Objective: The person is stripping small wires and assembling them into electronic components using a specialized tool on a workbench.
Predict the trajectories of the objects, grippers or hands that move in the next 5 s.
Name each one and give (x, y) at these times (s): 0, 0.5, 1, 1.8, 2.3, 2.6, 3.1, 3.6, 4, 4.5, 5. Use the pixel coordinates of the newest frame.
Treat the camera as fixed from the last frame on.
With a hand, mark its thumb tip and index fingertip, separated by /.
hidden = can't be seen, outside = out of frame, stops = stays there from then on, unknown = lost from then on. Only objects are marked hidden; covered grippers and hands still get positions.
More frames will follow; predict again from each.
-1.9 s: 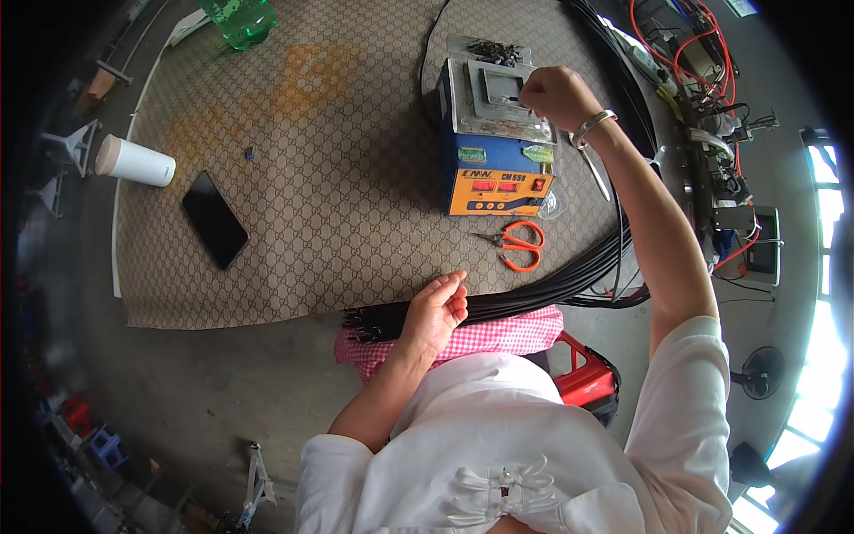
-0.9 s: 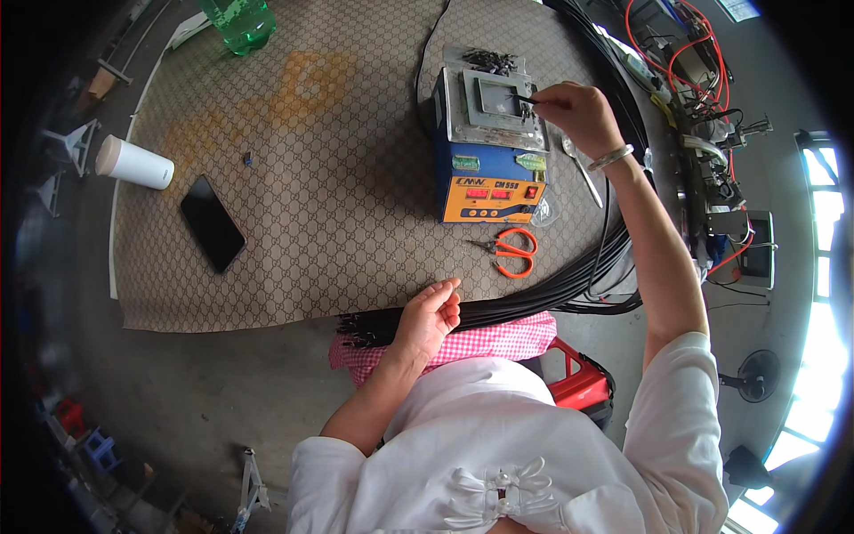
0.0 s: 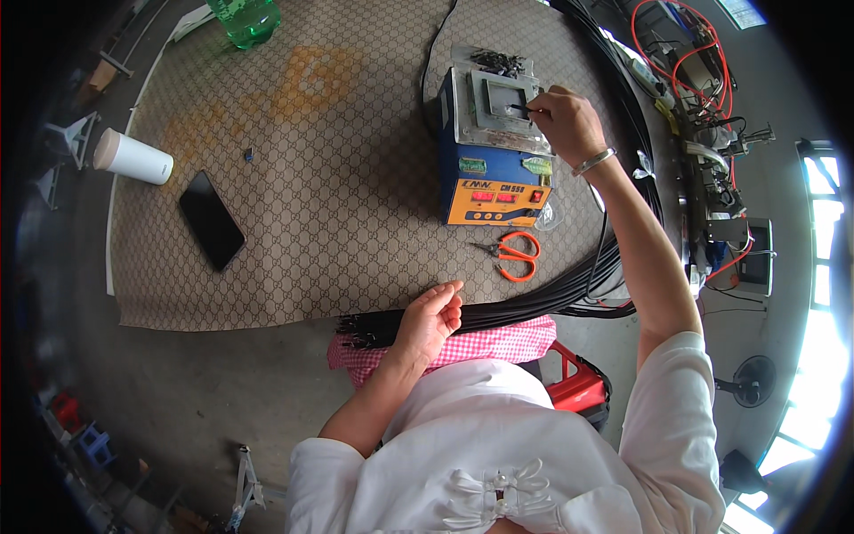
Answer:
single black cable: (604, 227) (623, 243) (623, 242) (568, 266) (557, 290) (561, 301) (564, 306) (603, 260) (612, 235) stops
right hand: (537, 109)/(534, 107) (541, 98)/(536, 100) (540, 97)/(536, 99) (561, 188)/(550, 191) (546, 234)/(542, 232) (531, 246)/(530, 243) (531, 245)/(529, 242) (557, 158)/(554, 149) (550, 107)/(543, 106) (540, 103)/(534, 104) (538, 103)/(533, 104)

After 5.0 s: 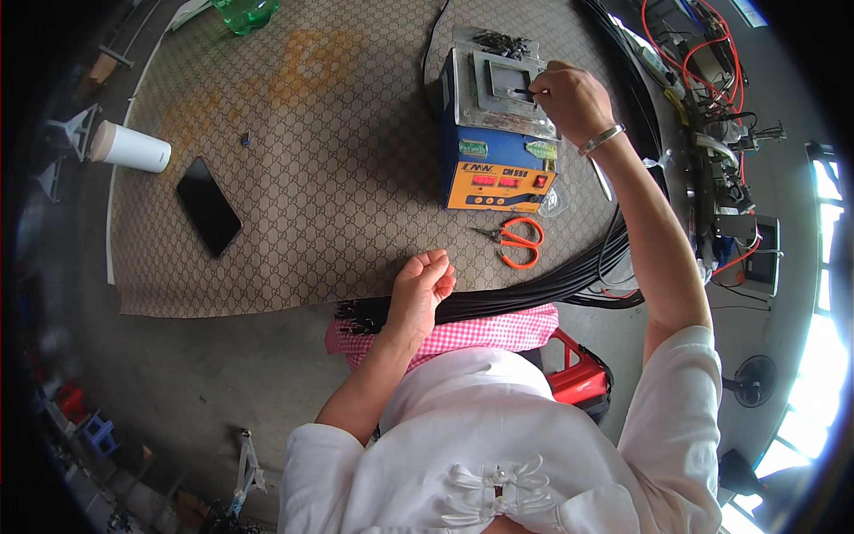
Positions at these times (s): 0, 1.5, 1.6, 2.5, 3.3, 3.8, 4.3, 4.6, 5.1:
single black cable: (614, 223) (569, 311) (568, 312) (546, 322) (517, 274) (514, 273) (514, 269) (516, 264) (593, 288)
left hand: (441, 257)/(445, 254) (519, 231)/(529, 221) (517, 232)/(528, 224) (517, 251)/(523, 239) (484, 254)/(499, 257) (482, 245)/(497, 254) (477, 243)/(500, 251) (475, 240)/(502, 250) (462, 245)/(477, 246)
right hand: (544, 86)/(539, 88) (550, 247)/(549, 233) (548, 248)/(548, 235) (536, 270)/(533, 264) (525, 283)/(521, 274) (526, 286)/(523, 275) (530, 280)/(524, 270) (531, 273)/(523, 267) (563, 190)/(560, 177)

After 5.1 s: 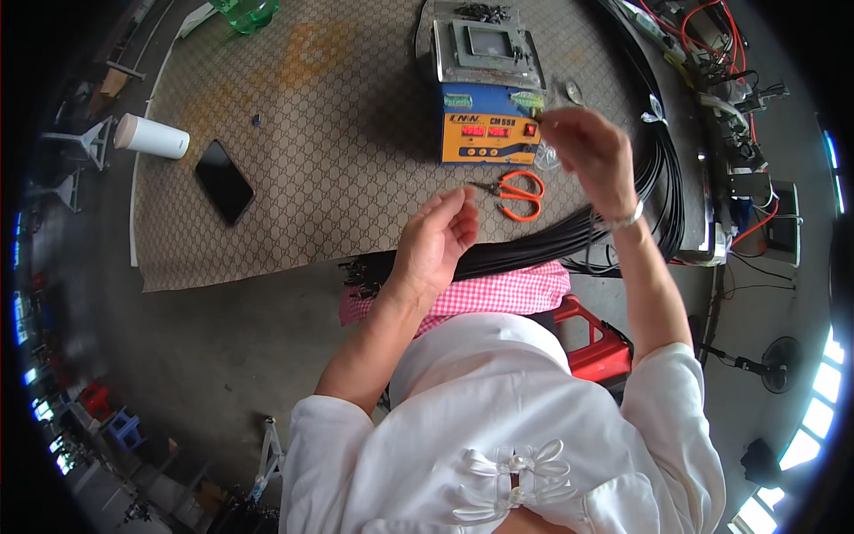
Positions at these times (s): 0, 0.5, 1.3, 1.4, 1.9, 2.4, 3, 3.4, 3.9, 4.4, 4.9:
single black cable: (591, 227) (603, 172) (588, 170) (565, 179) (530, 245) (504, 268) (486, 285) (484, 292) (479, 299) (478, 300) (489, 292)
orange-handled scissors: (507, 191) (507, 191) (507, 191) (507, 191) (507, 191) (507, 191) (503, 194) (522, 225) (509, 250) (509, 249) (519, 224)
left hand: (455, 192)/(471, 194) (445, 211)/(453, 211) (454, 213)/(459, 213) (459, 206)/(466, 204) (474, 171)/(483, 166) (458, 199)/(469, 192) (451, 213)/(457, 208) (450, 211)/(456, 207) (455, 216)/(460, 213) (457, 217)/(461, 215) (461, 220)/(469, 212)
right hand: (547, 130)/(543, 118) (529, 53)/(526, 49) (526, 66)/(525, 64) (521, 90)/(518, 91) (497, 196)/(495, 194) (520, 207)/(515, 197) (515, 200)/(509, 184) (515, 232)/(498, 213) (491, 265)/(482, 243) (490, 268)/(484, 243) (497, 234)/(502, 210)

